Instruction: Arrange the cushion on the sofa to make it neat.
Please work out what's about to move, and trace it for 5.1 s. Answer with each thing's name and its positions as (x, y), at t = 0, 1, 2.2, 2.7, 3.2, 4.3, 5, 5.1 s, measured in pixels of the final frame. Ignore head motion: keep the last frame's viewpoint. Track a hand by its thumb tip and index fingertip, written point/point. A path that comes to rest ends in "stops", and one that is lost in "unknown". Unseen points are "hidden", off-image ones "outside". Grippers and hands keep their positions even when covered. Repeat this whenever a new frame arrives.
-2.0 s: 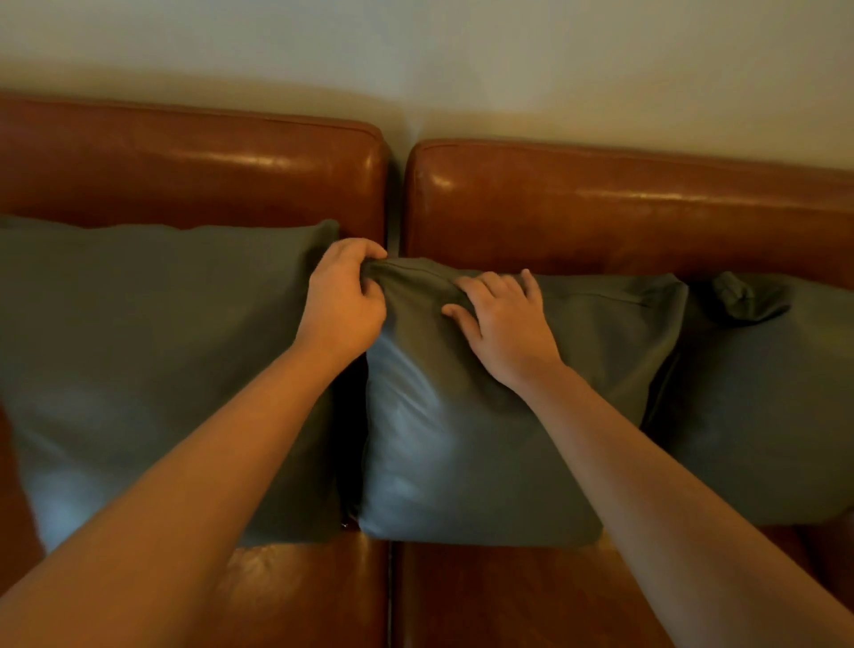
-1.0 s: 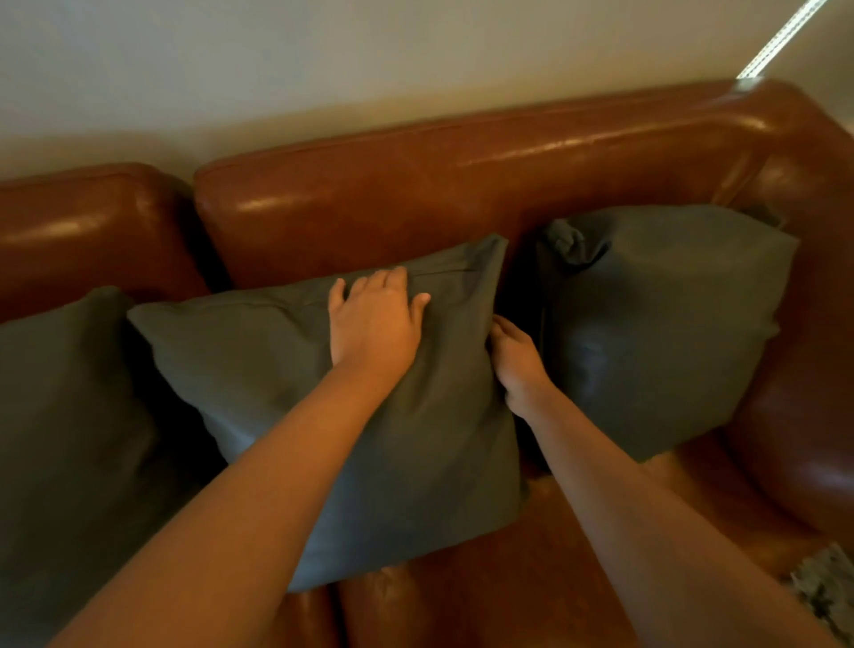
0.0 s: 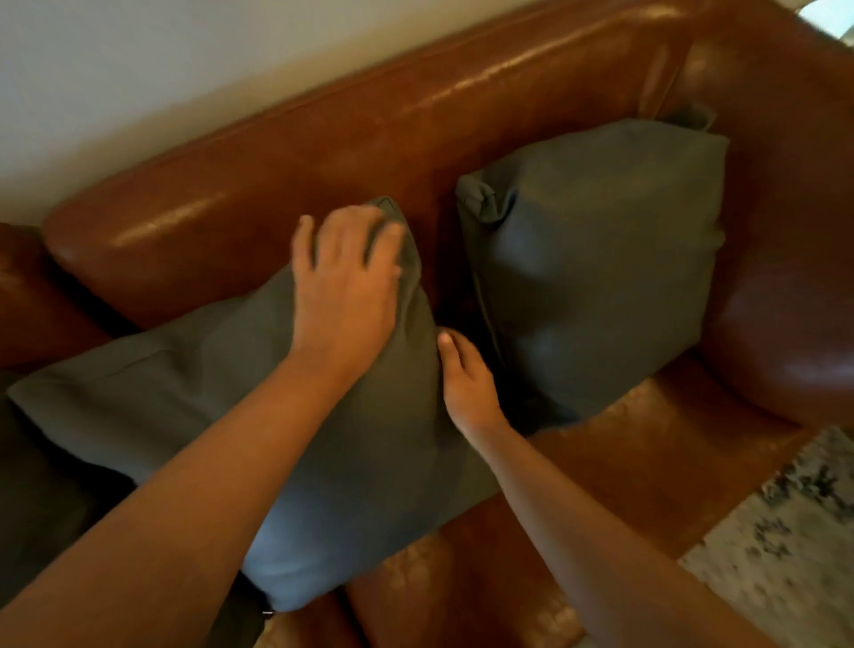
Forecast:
dark grey square cushion: (300, 414) (293, 397) (323, 423) (301, 426) (307, 425) (338, 402) (306, 420) (312, 408)
left hand: (389, 272)/(388, 233) (431, 370)/(414, 332) (110, 400)/(96, 386) (74, 367)/(72, 368) (99, 419)/(108, 406) (246, 531)/(247, 522) (255, 390)/(218, 338) (258, 378)/(220, 327)
right hand: (443, 338)/(438, 331) (515, 447)/(501, 446) (222, 297)/(225, 277) (183, 333)/(180, 295) (143, 393)/(126, 343) (22, 370)/(33, 356) (279, 418)/(292, 337) (283, 400)/(293, 322)

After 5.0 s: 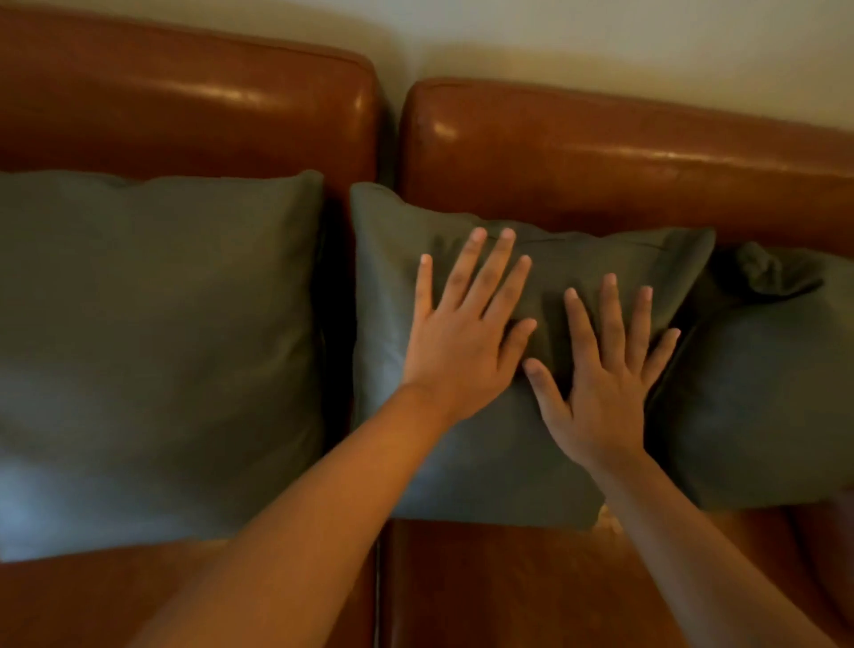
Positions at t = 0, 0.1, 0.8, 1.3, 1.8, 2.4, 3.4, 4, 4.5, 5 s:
dark grey square cushion: (507, 367) (506, 361) (471, 357) (440, 342) stops
dark grey square cushion: (767, 381) (767, 381) (767, 381) (767, 381) (734, 376) (739, 375) (684, 364) (660, 358) (645, 350) (640, 355)
left hand: (523, 319)/(515, 258) (518, 310)/(507, 250) (503, 294)/(497, 239) (588, 281)/(577, 241) (736, 243)/(718, 234) (751, 219)/(725, 218) outside outside outside outside
right hand: (529, 354)/(567, 293) (526, 340)/(563, 280) (503, 320)/(532, 269) (743, 284)/(739, 248) (827, 257)/(802, 253) (843, 245)/(815, 241) outside outside (812, 459)/(798, 448) (785, 481)/(773, 484)

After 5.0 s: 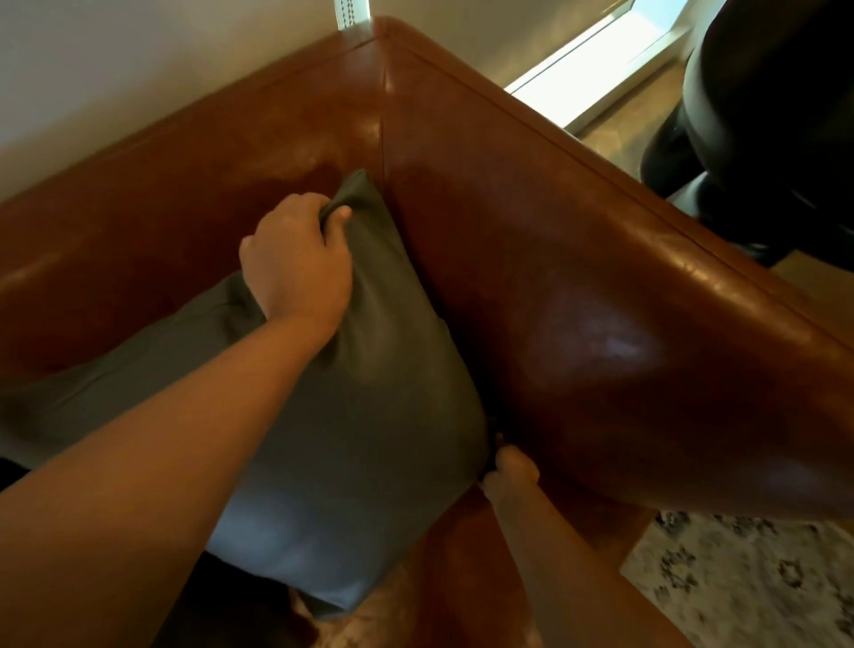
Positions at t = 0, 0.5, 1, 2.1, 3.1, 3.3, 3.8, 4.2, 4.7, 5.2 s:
dark grey square cushion: (314, 408) (266, 413) (276, 387) (296, 406) (296, 411) (258, 449) (280, 416) (284, 405) (279, 423) (300, 406)
left hand: (336, 196)/(326, 204) (349, 361)/(309, 299) (311, 385)/(264, 331) (304, 607)/(283, 571) (286, 576)/(256, 557) (268, 497)/(191, 464) (290, 404)/(236, 347) (291, 394)/(244, 341) (104, 362)/(104, 333) (34, 362)/(40, 363)
right hand: (488, 442)/(490, 444) (356, 459)/(373, 378) (307, 376)/(307, 307) (187, 570)/(126, 559) (184, 524)/(116, 479) (263, 433)/(256, 335) (277, 393)/(289, 294) (284, 383)/(294, 290) (291, 226)/(291, 193) (317, 185)/(332, 178)

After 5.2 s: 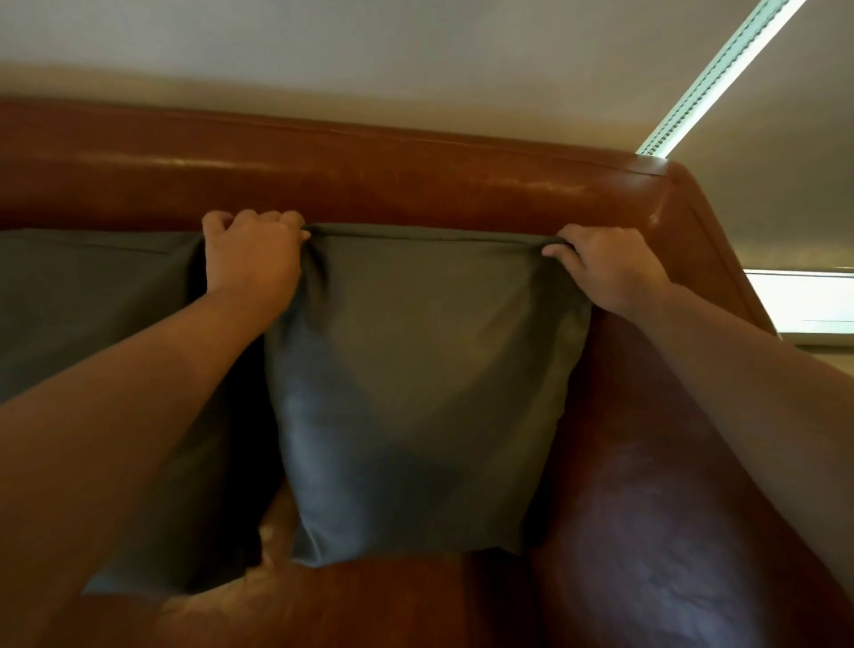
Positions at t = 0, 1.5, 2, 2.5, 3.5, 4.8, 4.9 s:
dark grey square cushion: (420, 387) (407, 384) (403, 391) (407, 374) (424, 385) (422, 365) (414, 364)
left hand: (291, 226)/(288, 228) (508, 246)/(502, 233) (418, 421)/(392, 354) (419, 385)/(407, 330) (333, 410)/(272, 372) (416, 362)/(402, 302) (409, 372)/(392, 305)

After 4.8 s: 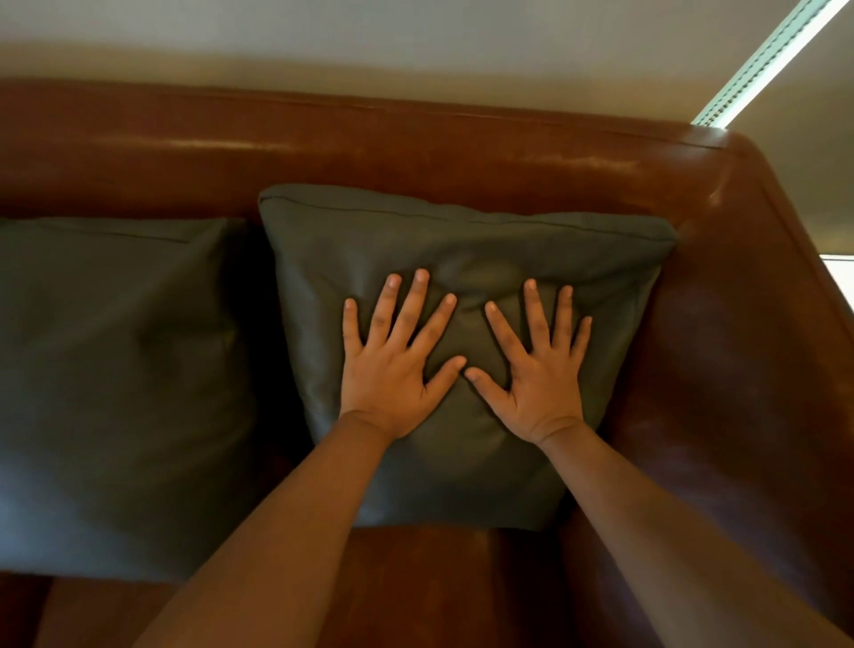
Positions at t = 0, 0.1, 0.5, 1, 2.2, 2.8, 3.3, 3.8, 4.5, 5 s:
dark grey square cushion: (100, 394) (100, 394) (100, 394) (167, 377) (163, 392) (186, 396) (116, 384) (89, 367) (132, 371) (152, 369)
dark grey square cushion: (460, 358) (454, 356) (466, 375) stops
left hand: (457, 356)/(444, 292) (452, 366)/(436, 295) (93, 384)/(7, 303) outside outside outside outside outside outside outside
right hand: (469, 361)/(491, 299) (464, 369)/(486, 303) (239, 407)/(295, 307) (68, 380)/(230, 308) outside/(154, 304) (158, 311)/(198, 309) (75, 300)/(90, 299) (26, 292)/(22, 296) outside outside/(2, 313)

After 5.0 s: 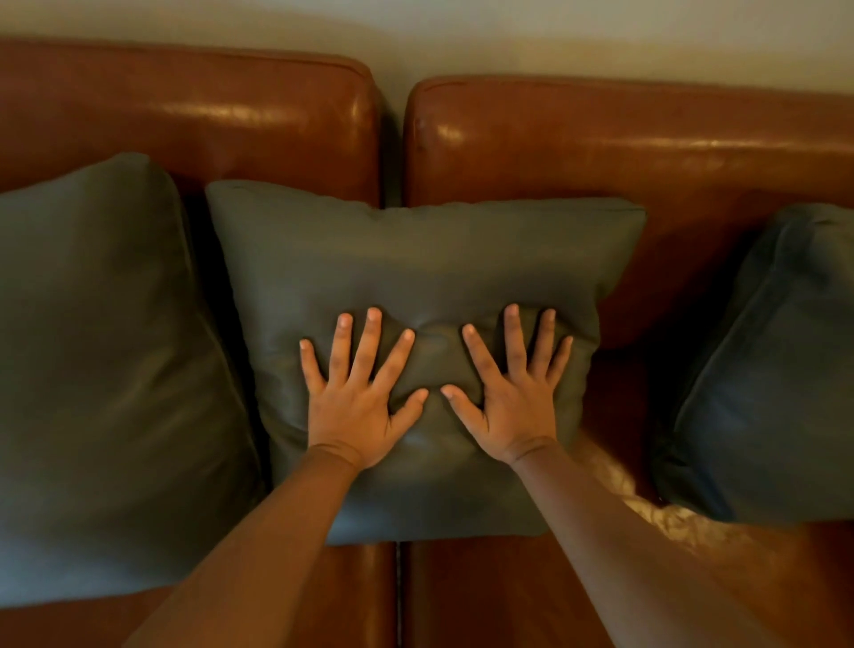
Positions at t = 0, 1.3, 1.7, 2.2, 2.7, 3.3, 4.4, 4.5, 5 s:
dark grey square cushion: (420, 363) (412, 380) stops
dark grey square cushion: (87, 387) (47, 399) (63, 390) outside outside outside outside outside outside
left hand: (421, 388)/(404, 326) outside outside outside outside outside outside outside outside
right hand: (448, 382)/(472, 319) (14, 407)/(185, 322) (9, 412)/(192, 333) outside outside outside outside outside outside

